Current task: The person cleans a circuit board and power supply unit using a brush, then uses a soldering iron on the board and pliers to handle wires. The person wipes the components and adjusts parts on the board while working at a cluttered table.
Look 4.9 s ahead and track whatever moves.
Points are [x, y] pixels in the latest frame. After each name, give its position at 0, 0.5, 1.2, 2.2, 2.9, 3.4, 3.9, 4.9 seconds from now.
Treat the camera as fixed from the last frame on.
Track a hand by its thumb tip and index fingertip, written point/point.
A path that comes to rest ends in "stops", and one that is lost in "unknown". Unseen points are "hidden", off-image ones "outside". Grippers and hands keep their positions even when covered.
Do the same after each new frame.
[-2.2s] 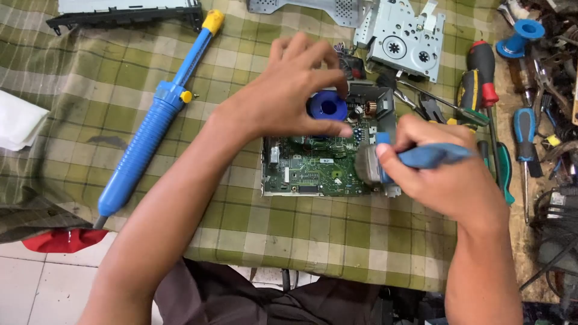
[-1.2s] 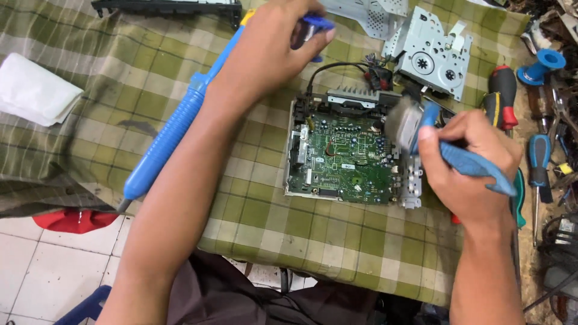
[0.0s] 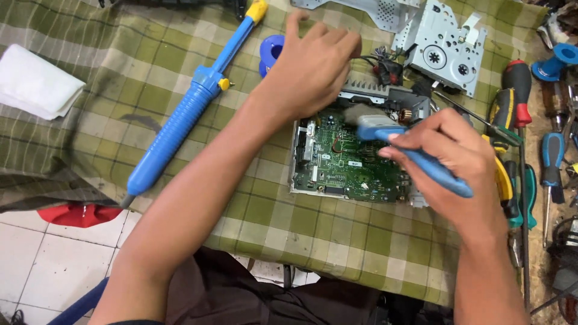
blue-handled paintbrush: [402, 144] [384, 169] [381, 183] [405, 149] [451, 176] [458, 174] [455, 183] [463, 175]
left hand: [346, 59]/[348, 57] [353, 58]/[356, 61] [359, 61]/[357, 64] [366, 72]/[356, 69] [367, 71]/[355, 71] stops
right hand: [383, 154]/[396, 142] [368, 183]/[370, 166] [367, 196]/[369, 191] [389, 144]/[399, 145] [438, 161]/[449, 184] [444, 160]/[454, 179] [437, 171]/[446, 188] [441, 162]/[465, 188]

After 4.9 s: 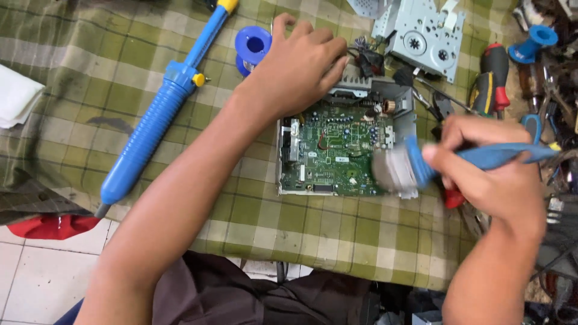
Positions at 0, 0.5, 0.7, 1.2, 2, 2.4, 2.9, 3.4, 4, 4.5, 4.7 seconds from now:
blue-handled paintbrush: [447, 162] [386, 136] [404, 133] [405, 135] [384, 139] [413, 136] [437, 141] [450, 148] [451, 178] [441, 178] [416, 176]
left hand: [345, 61]/[331, 62] [346, 61]/[333, 60] [352, 64]/[341, 63] [354, 64]/[345, 68] [360, 44]/[343, 72] [356, 45]/[352, 65] [365, 69]/[354, 66] [366, 69]/[354, 68] [366, 70]/[352, 72] stops
right hand: [426, 149]/[449, 174] [375, 140]/[377, 134] [387, 131]/[394, 127] [393, 126]/[399, 137] [366, 135]/[379, 138] [402, 121]/[410, 127] [425, 130]/[440, 142] [443, 139]/[448, 150] [434, 167]/[439, 182] [422, 168]/[437, 181] [393, 173]/[412, 178]

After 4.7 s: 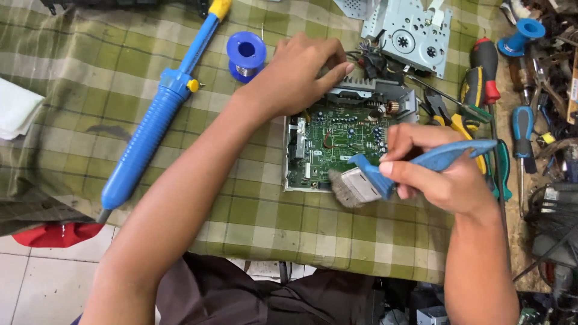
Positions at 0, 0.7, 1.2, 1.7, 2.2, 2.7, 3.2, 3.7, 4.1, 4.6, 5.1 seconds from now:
blue-handled paintbrush: [405, 170] [377, 177] [345, 207] [360, 215] [473, 140] outside [444, 125] outside [558, 96] [538, 133] [524, 157]
open car stereo chassis with green circuit board: [350, 140] [350, 140] [350, 140] [350, 140] [350, 142] [350, 102] [346, 84] [374, 52] [376, 59] [390, 59] [393, 116]
left hand: [350, 69]/[338, 70] [350, 69]/[334, 72] [351, 70]/[337, 72] [352, 69]/[342, 70] [354, 109]/[335, 77] [354, 63]/[343, 26] [361, 37]/[343, 18] [386, 17]/outside [363, 45]/outside [363, 38]/outside [377, 102]/[383, 47]
right hand: [383, 167]/[401, 172] [357, 175]/[370, 180] [324, 206]/[342, 213] [342, 219]/[352, 224] [460, 123]/[471, 139] outside [427, 118]/[437, 125] outside [563, 85]/[568, 99] [518, 117]/[535, 135] [480, 144]/[461, 149]

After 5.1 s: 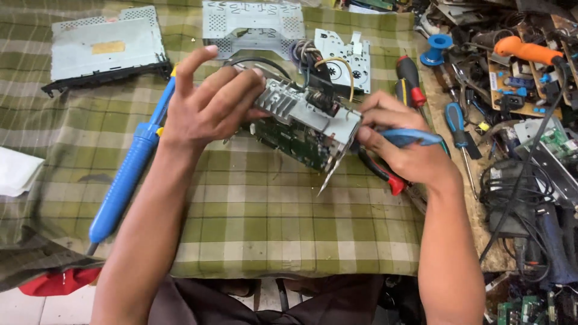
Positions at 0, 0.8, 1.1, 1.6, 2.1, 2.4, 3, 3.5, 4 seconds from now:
blue-handled paintbrush: [393, 137] [384, 144] [385, 140] [414, 145] [253, 256] [259, 244] [279, 156] [304, 136] [310, 90]
open car stereo chassis with green circuit board: [296, 125] [304, 166] [271, 154] [249, 142] [214, 129] [194, 131] [192, 121] [185, 121] [203, 109]
left hand: [271, 115]/[265, 78] [300, 121]/[301, 108] [279, 108]/[270, 91] [225, 75]/[249, 43] [220, 72]/[227, 47] [214, 82]/[210, 62] [188, 69]/[205, 48] [188, 74]/[201, 43] [213, 64]/[212, 39]
right hand: [357, 133]/[354, 140] [360, 145]/[356, 137] [369, 134]/[359, 127] [424, 146]/[408, 139] [250, 268]/[248, 260] [261, 258]/[261, 253] [268, 152]/[266, 147] [297, 139]/[296, 129] [309, 82]/[314, 85]

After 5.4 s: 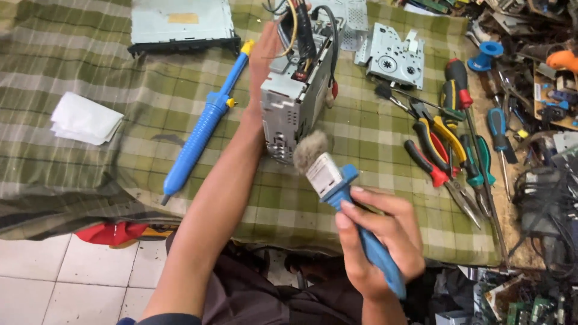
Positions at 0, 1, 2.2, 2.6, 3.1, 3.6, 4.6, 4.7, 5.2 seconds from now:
blue-handled paintbrush: [345, 206] [339, 185] [400, 84] [445, 81] [438, 73] [422, 98] [481, 138] [487, 141] [487, 141]
open car stereo chassis with green circuit board: [298, 92] [303, 87] [299, 79] [343, 111] [316, 112] [293, 94] [349, 123] [344, 124] [342, 124]
left hand: [346, 79]/[305, 10] [288, 51]/[294, 33] [316, 50]/[318, 16] [365, 73]/[367, 53] [365, 79]/[352, 56] [316, 32]/[320, 19] [361, 79]/[386, 70] [356, 89]/[384, 72] [323, 82]/[380, 66]
right hand: [343, 214]/[347, 207] [331, 191]/[332, 182] [405, 71]/[405, 72] [466, 67]/[461, 67] [474, 62]/[464, 65] [431, 81]/[440, 94] [491, 79]/[497, 67] [451, 107]/[431, 94] [381, 156]/[383, 145]

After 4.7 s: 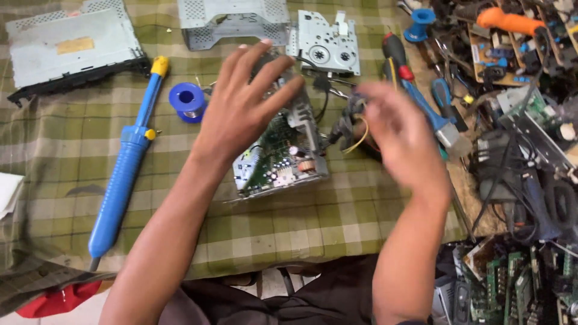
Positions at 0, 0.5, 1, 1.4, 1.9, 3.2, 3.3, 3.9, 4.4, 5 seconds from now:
open car stereo chassis with green circuit board: [278, 134] [279, 134] [273, 149] [273, 149] [285, 169] [285, 178] stops
left hand: [281, 94]/[301, 74] [243, 93]/[296, 67] [259, 72]/[247, 56] [252, 74]/[243, 65] [264, 86]/[240, 91] [224, 74]/[229, 65] [235, 71]/[231, 68] [247, 78]/[240, 69] [259, 91]/[254, 83] [287, 207]/[283, 205]
right hand: [371, 108]/[357, 88] [321, 164]/[324, 149] [328, 119]/[314, 112] [306, 124]/[331, 106] [321, 135]/[321, 116] [308, 129]/[301, 89] [300, 148]/[296, 132] [290, 176]/[286, 168] [349, 275]/[351, 273] [362, 320]/outside

